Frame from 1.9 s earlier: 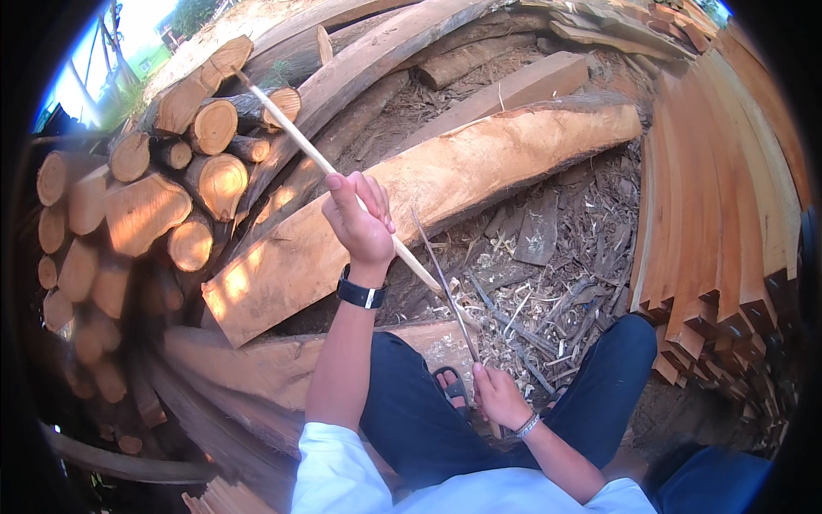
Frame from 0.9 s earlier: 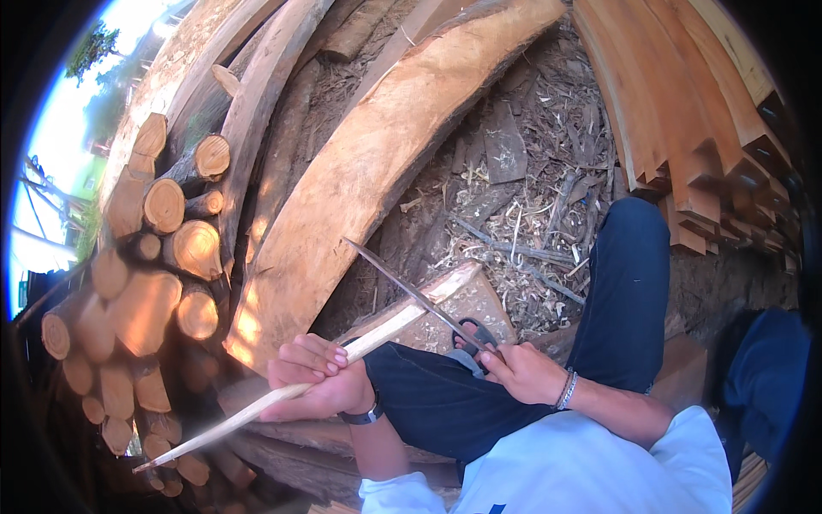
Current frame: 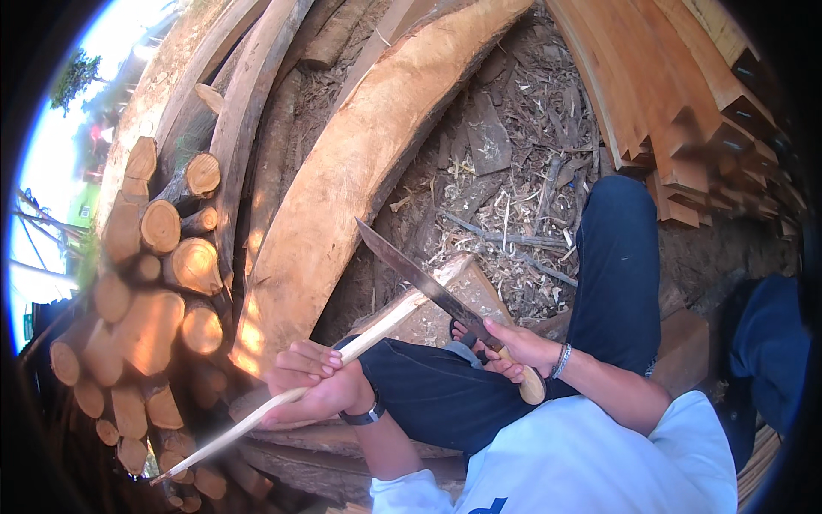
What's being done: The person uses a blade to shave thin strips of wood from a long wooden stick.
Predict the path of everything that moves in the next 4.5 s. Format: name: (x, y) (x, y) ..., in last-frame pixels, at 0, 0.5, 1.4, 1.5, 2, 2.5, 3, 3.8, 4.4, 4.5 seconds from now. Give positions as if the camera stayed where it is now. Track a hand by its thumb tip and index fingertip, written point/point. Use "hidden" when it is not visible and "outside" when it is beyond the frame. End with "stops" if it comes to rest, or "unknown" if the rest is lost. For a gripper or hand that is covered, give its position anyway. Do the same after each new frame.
long pale wooden stick: (347, 353) (351, 359) (232, 299) (223, 277) (257, 260) (258, 254) (251, 255) (216, 176) (306, 187) (314, 192)
machete with wooden handle: (444, 301) (427, 297) (332, 240) (311, 222) (300, 249) (336, 206) (329, 209) (312, 177) (443, 166) (446, 165)
left hand: (261, 426)/(308, 383) (265, 432)/(313, 385) (174, 391)/(214, 339) (170, 341)/(212, 315) (208, 306)/(243, 295) (202, 295)/(239, 290) (193, 292)/(230, 286) (155, 166)/(188, 178) (254, 143)/(274, 165) (267, 146)/(288, 170)
right hand: (485, 321)/(501, 358) (481, 336)/(502, 346) (388, 280)/(428, 284) (374, 258)/(411, 262) (370, 271)/(396, 271) (374, 224)/(407, 242) (365, 232)/(396, 247) (348, 213)/(378, 231) (467, 204)/(488, 211) (471, 204)/(491, 211)

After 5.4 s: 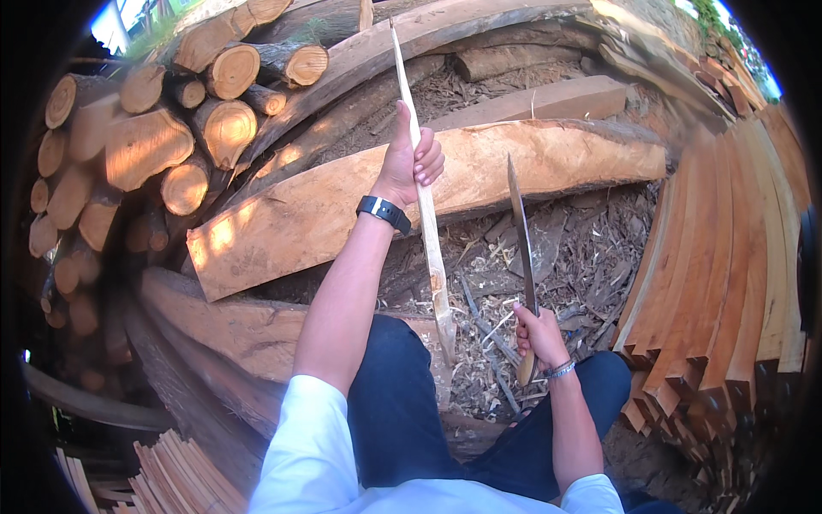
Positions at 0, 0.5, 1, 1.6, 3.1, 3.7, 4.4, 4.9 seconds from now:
long pale wooden stick: (425, 199) (471, 200) (473, 215) (470, 212) (543, 213) (552, 233) (568, 240) (564, 254)
machete with wooden handle: (528, 263) (516, 268) (492, 285) (493, 272) (553, 258) (554, 274) (571, 270) (571, 270)
left hand: (396, 102)/(410, 154) (442, 86)/(455, 142) (452, 106)/(463, 143) (447, 124)/(462, 146) (534, 252)/(532, 248) (536, 276)/(528, 280) (539, 284)/(533, 277) (538, 295)/(543, 281)
right hand: (515, 304)/(526, 322) (499, 312)/(506, 322) (495, 314)/(492, 333) (492, 318)/(503, 331) (525, 298)/(526, 305) (538, 292)/(538, 301) (552, 284)/(551, 301) (552, 286)/(546, 303)

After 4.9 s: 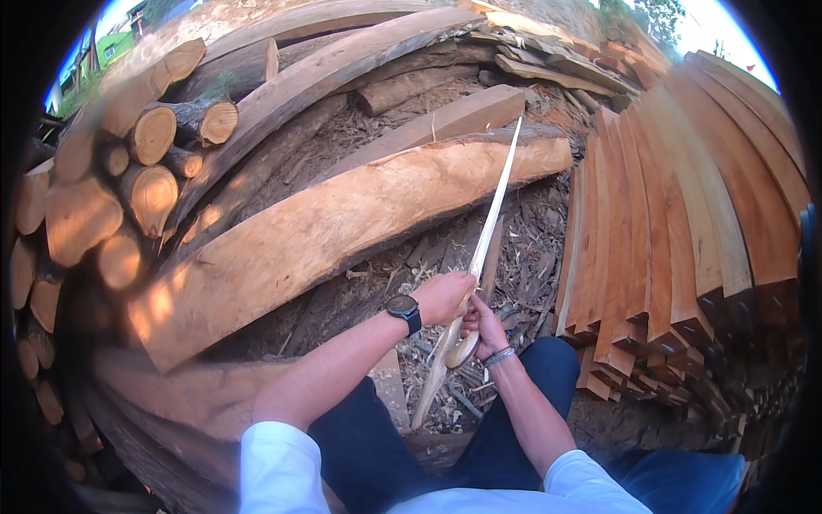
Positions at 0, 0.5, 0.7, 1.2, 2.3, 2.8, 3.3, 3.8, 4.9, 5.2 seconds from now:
long pale wooden stick: (479, 261) (472, 250) (475, 243) (454, 249) (319, 165) (333, 225) (255, 237) (280, 249) (416, 235) (420, 239)
machete with wooden handle: (489, 274) (491, 273) (483, 272) (453, 287) (469, 257) (455, 267) (426, 273) (389, 287) (428, 305) (439, 315)
left hand: (463, 303)/(464, 290) (465, 312)/(467, 300) (457, 265)/(445, 253) (461, 241)/(460, 246) (325, 161)/(318, 162) (301, 172)/(316, 201) (206, 247)/(222, 248) (239, 255)/(252, 252) (409, 174)/(405, 209) (403, 170)/(401, 214)
right hand: (475, 292)/(474, 309) (474, 297)/(472, 309) (473, 291)/(472, 304) (462, 302)/(458, 312) (450, 306)/(457, 317) (442, 312)/(452, 325) (425, 316)/(433, 334) (403, 329)/(417, 348) (431, 343)/(439, 366) (438, 336)/(435, 359)

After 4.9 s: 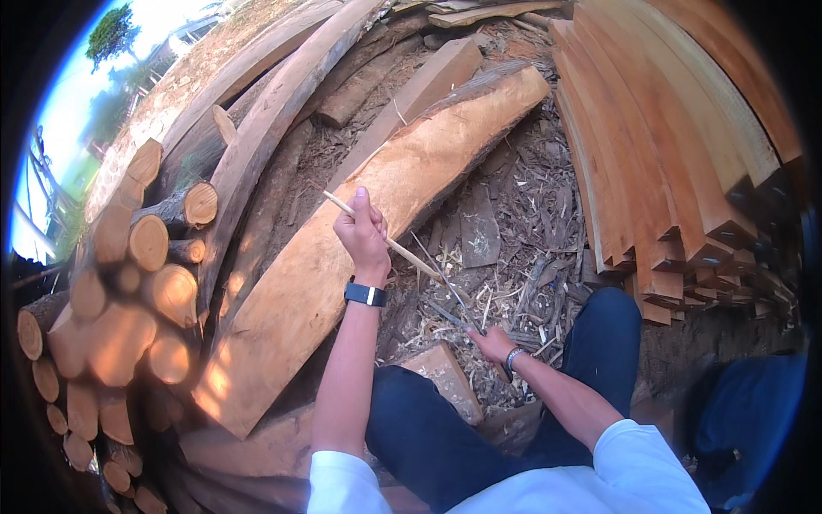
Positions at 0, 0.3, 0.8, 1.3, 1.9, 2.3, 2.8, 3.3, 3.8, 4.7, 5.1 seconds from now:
long pale wooden stick: (392, 244) (394, 249) (390, 263) (386, 269) (387, 282) (406, 268) (386, 269) (405, 262) (384, 268) (376, 271) (386, 265)
machete with wooden handle: (452, 293) (464, 301) (451, 305) (456, 311) (455, 307) (461, 295) (453, 306) (455, 300) (465, 285) (452, 310) (465, 319)
left hand: (358, 190)/(370, 225) (347, 191)/(366, 232) (350, 210)/(369, 251) (339, 219)/(359, 257) (327, 236)/(350, 272) (350, 223)/(369, 260) (333, 221)/(356, 256) (349, 216)/(370, 254) (329, 223)/(351, 257) (318, 229)/(345, 258) (328, 219)/(352, 253)
right hand: (468, 329)/(484, 349) (471, 321)/(476, 345) (455, 341)/(470, 357) (459, 346)/(468, 358) (457, 344)/(466, 355) (457, 330)/(467, 345) (454, 343)/(464, 352) (468, 344)/(476, 354) (459, 331)/(468, 346) (461, 355)/(468, 364) (462, 345)/(471, 357)

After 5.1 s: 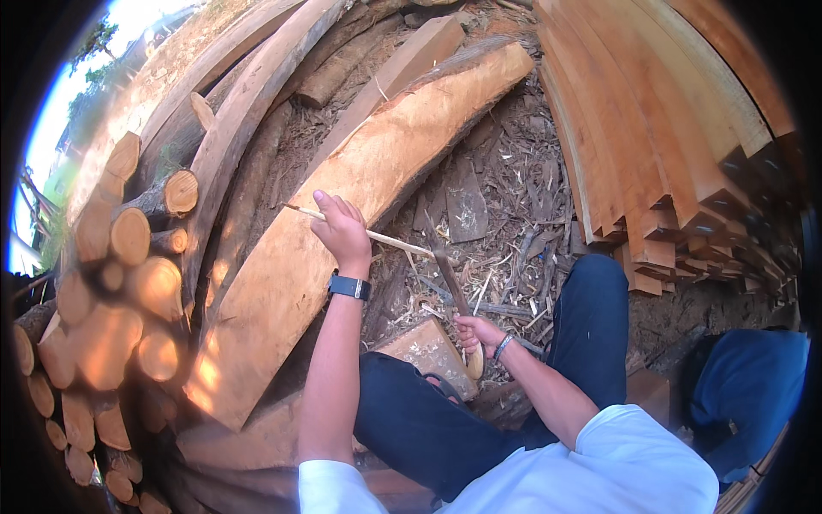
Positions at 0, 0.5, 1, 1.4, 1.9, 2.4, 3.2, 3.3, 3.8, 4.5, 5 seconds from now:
long pale wooden stick: (375, 236) (369, 241) (440, 210) (452, 213) (357, 236) (361, 240) (371, 238) (373, 234) (380, 240) (372, 246) (371, 247)
machete with wooden handle: (456, 293) (452, 288) (473, 308) (479, 321) (481, 311) (443, 277) (426, 255) (442, 267) (455, 283) (440, 277) (439, 272)
left hand: (313, 191)/(340, 226) (315, 192)/(341, 224) (448, 181)/(439, 198) (469, 183)/(455, 199) (314, 196)/(342, 224) (321, 197)/(342, 234) (357, 196)/(362, 234) (355, 193)/(362, 233) (349, 202)/(356, 240) (333, 211)/(344, 248) (334, 210)/(344, 246)
right hand: (454, 320)/(464, 331) (467, 325)/(479, 336) (471, 331)/(477, 338) (475, 336)/(481, 342) (477, 332)/(480, 336) (455, 323)/(464, 331) (457, 298)/(463, 320) (463, 304)/(467, 329) (462, 308)/(469, 329) (457, 303)/(463, 329) (458, 289)/(456, 320)

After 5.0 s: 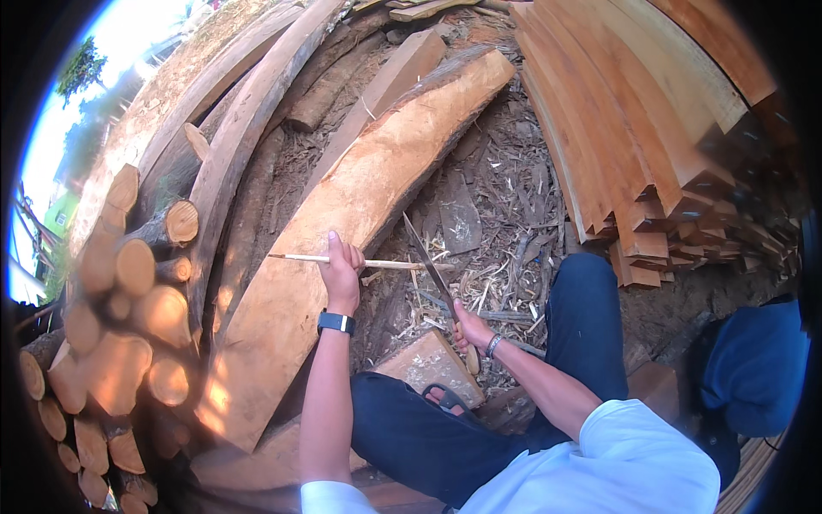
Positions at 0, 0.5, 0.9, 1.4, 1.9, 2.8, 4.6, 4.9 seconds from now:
machete with wooden handle: (438, 283) (443, 283) (439, 279) (447, 287) (416, 263) (437, 283) (411, 281) (433, 282)
right hand: (457, 298)/(458, 328) (461, 307)/(469, 333) (455, 298)/(460, 325) (464, 301)/(468, 330) (447, 303)/(456, 319) (453, 312)/(463, 331) (442, 314)/(453, 336) (451, 309)/(460, 333)

